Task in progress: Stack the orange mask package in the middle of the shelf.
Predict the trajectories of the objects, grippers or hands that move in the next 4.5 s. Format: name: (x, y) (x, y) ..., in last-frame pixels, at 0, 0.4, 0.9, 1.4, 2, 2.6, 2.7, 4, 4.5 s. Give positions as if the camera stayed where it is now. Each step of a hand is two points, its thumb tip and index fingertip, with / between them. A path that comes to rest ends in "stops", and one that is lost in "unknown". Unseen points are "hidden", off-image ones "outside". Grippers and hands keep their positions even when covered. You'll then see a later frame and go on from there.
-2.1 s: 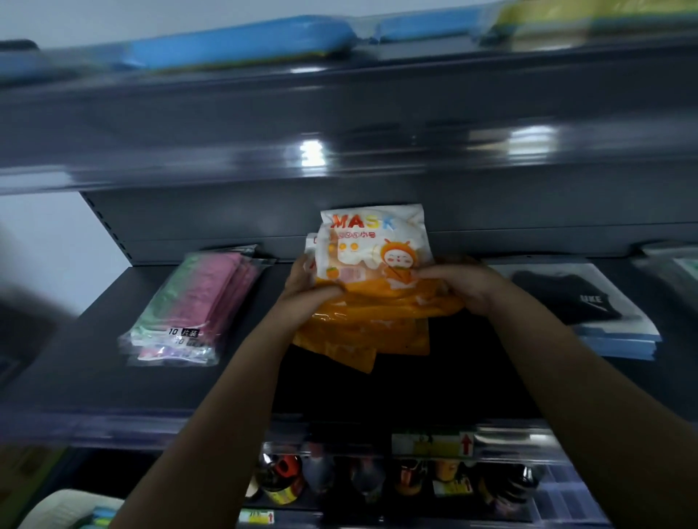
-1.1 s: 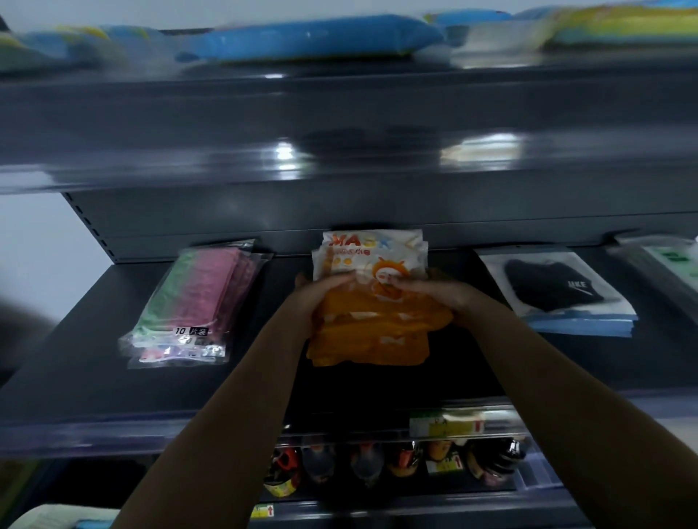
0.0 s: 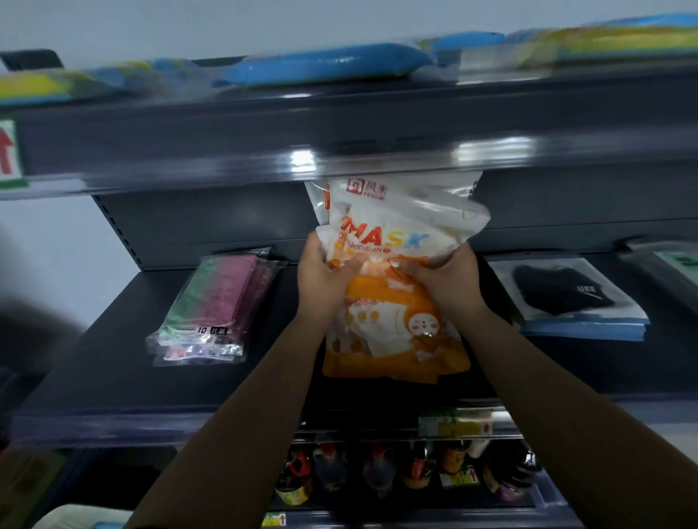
stack of orange mask packages: (390, 273) (389, 245) (372, 217) (367, 216) (365, 251) (323, 241) (314, 241) (305, 270) (323, 291)
small bunch of orange mask packages: hidden hidden hidden hidden hidden hidden hidden (434, 216) (480, 265)
left hand: (363, 256)/(342, 235) (361, 224)/(340, 198) (339, 215)/(335, 205) (337, 229)/(334, 216) (338, 281)/(338, 258) (319, 263)/(310, 245) (308, 257)/(297, 242) (288, 269)/(290, 263) (310, 279)/(288, 257)
right hand: (396, 265)/(423, 239) (395, 225)/(419, 202) (389, 205)/(397, 190) (381, 234)/(419, 183) (384, 271)/(410, 205) (387, 280)/(412, 223) (396, 302)/(413, 242) (471, 177)/(479, 175) (501, 234)/(485, 237)

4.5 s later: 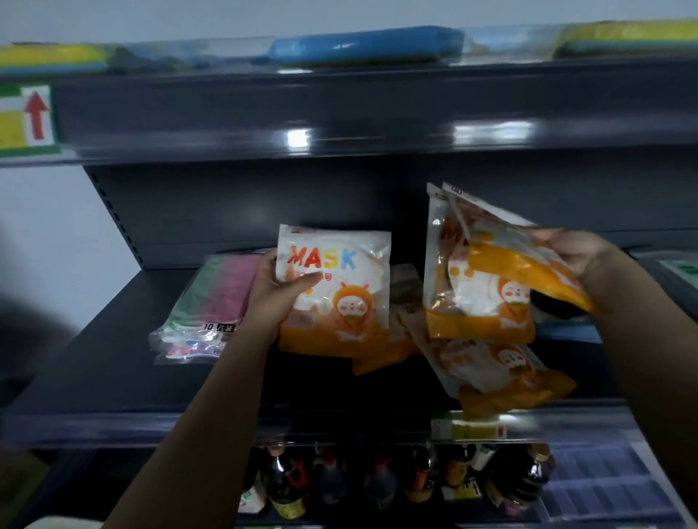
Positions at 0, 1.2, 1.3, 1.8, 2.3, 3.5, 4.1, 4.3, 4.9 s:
stack of orange mask packages: (333, 290) (344, 286) (346, 283) (378, 296) (396, 284) (394, 288) (392, 287) (393, 274) (394, 267)
small bunch of orange mask packages: (491, 267) (436, 300) (435, 299) (445, 300) hidden hidden hidden hidden hidden
orange and white mask package: (491, 369) (485, 336) (490, 334) (478, 335) hidden hidden hidden hidden hidden
orange and white mask package: (395, 333) (388, 346) (387, 342) hidden hidden hidden hidden hidden hidden
left hand: (321, 277)/(298, 255) (321, 270)/(311, 277) (325, 267)/(313, 272) (346, 269)/(320, 267) (373, 257)/(349, 257) (359, 236)/(348, 247) (360, 262)/(355, 251) (359, 257)/(360, 241) (386, 218)/(366, 173)
right hand: (512, 236)/(496, 239) (434, 362)/(419, 296) (432, 350)/(420, 280) (450, 292)/(459, 284) (461, 247)/(432, 267) (421, 227)/(419, 243) (391, 349)/(358, 320) (395, 330)/(356, 305) (387, 330)/(363, 291)

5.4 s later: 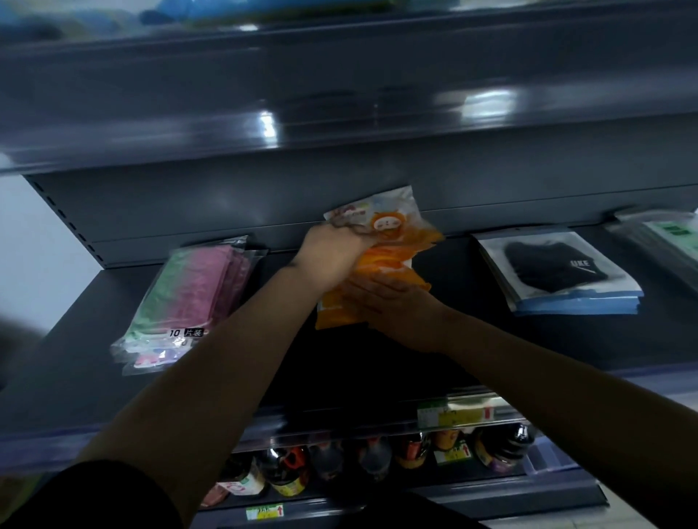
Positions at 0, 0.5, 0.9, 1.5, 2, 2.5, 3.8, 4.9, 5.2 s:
stack of orange mask packages: (378, 251) (379, 239) (380, 252) (369, 250) (365, 254) (365, 256) (369, 242) (373, 298) (370, 293)
left hand: (373, 241)/(393, 219) (359, 282)/(381, 267) (359, 225)/(369, 221) (371, 259)/(330, 229) (355, 276)/(344, 249) (353, 253)/(338, 241) (343, 249)/(313, 219) (353, 313)/(290, 208) (344, 304)/(287, 215)
right hand: (372, 316)/(348, 293) (374, 316)/(350, 293) (406, 275)/(400, 277) (395, 239)/(389, 246) (390, 246)/(383, 250) (390, 225)/(378, 243) (392, 259)/(399, 222) (409, 317)/(423, 202) (397, 306)/(419, 208)

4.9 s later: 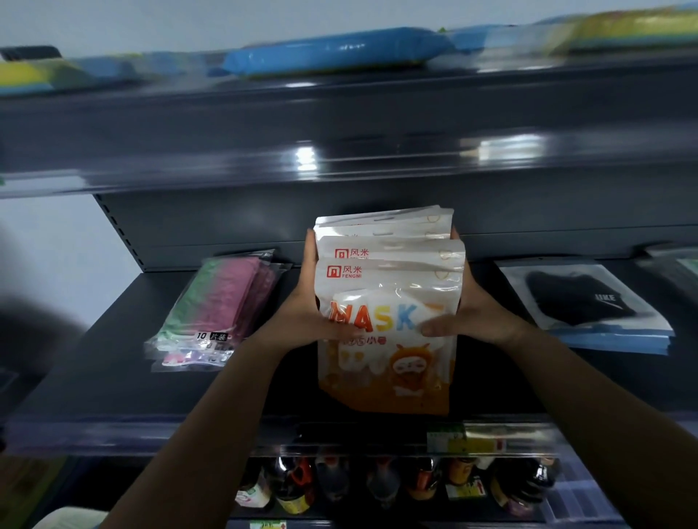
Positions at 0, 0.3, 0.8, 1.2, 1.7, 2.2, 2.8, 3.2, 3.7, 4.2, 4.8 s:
stack of orange mask packages: (388, 316) (386, 312) (386, 317) (389, 298) (395, 300) (403, 269) (401, 284) (395, 277) (400, 267) (401, 272) (398, 272)
left hand: (368, 330)/(316, 226) (360, 320)/(312, 233) (357, 343)/(332, 260) (363, 332)/(338, 263) (366, 330)/(327, 242) (381, 247)/(375, 245) (382, 237)/(379, 264) (372, 245)/(374, 258) (375, 239)/(376, 252) (378, 234)/(364, 239) (368, 238)/(357, 238)
right hand: (422, 338)/(442, 228) (412, 327)/(438, 233) (417, 357)/(417, 277) (422, 308)/(435, 230) (426, 344)/(423, 279) (420, 251)/(412, 255) (404, 261)/(414, 216) (395, 296)/(400, 243) (387, 310)/(370, 273) (426, 283)/(450, 232) (451, 217)/(416, 235)

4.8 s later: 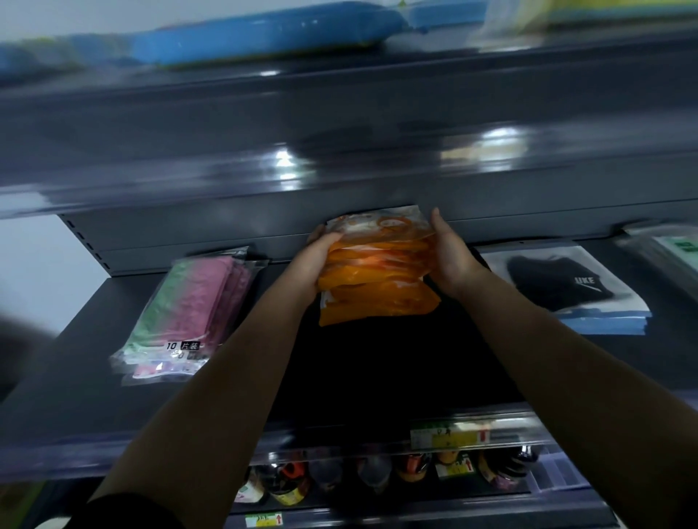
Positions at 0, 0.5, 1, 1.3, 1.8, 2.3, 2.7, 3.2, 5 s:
stack of orange mask packages: (377, 265) (372, 270) (376, 260) (377, 256) (374, 255) (365, 248) (367, 253) (368, 260) (373, 270)
left hand: (344, 231)/(334, 231) (346, 222)/(339, 199) (370, 263)/(382, 234) (372, 293)/(381, 238) (370, 331)/(374, 265) (362, 328)/(365, 274) (353, 348)/(363, 287) (370, 306)/(347, 240) (315, 237)/(324, 238)
right hand: (429, 206)/(395, 225) (391, 309)/(390, 244) (389, 316)/(361, 296) (402, 320)/(376, 301) (407, 330)/(394, 247) (402, 301)/(385, 254) (402, 314)/(386, 267) (400, 297)/(392, 235) (455, 249)/(448, 249)

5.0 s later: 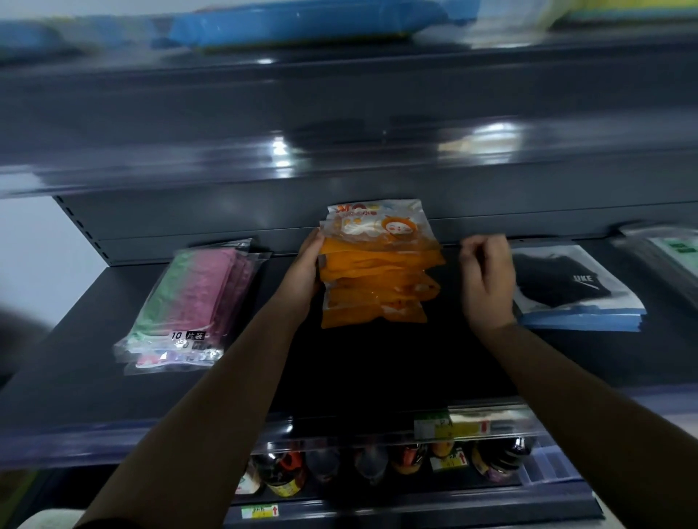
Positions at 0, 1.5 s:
left hand: (322, 229)/(329, 232) (349, 285)/(350, 285)
right hand: (461, 244)/(454, 243) (435, 272)/(397, 284)

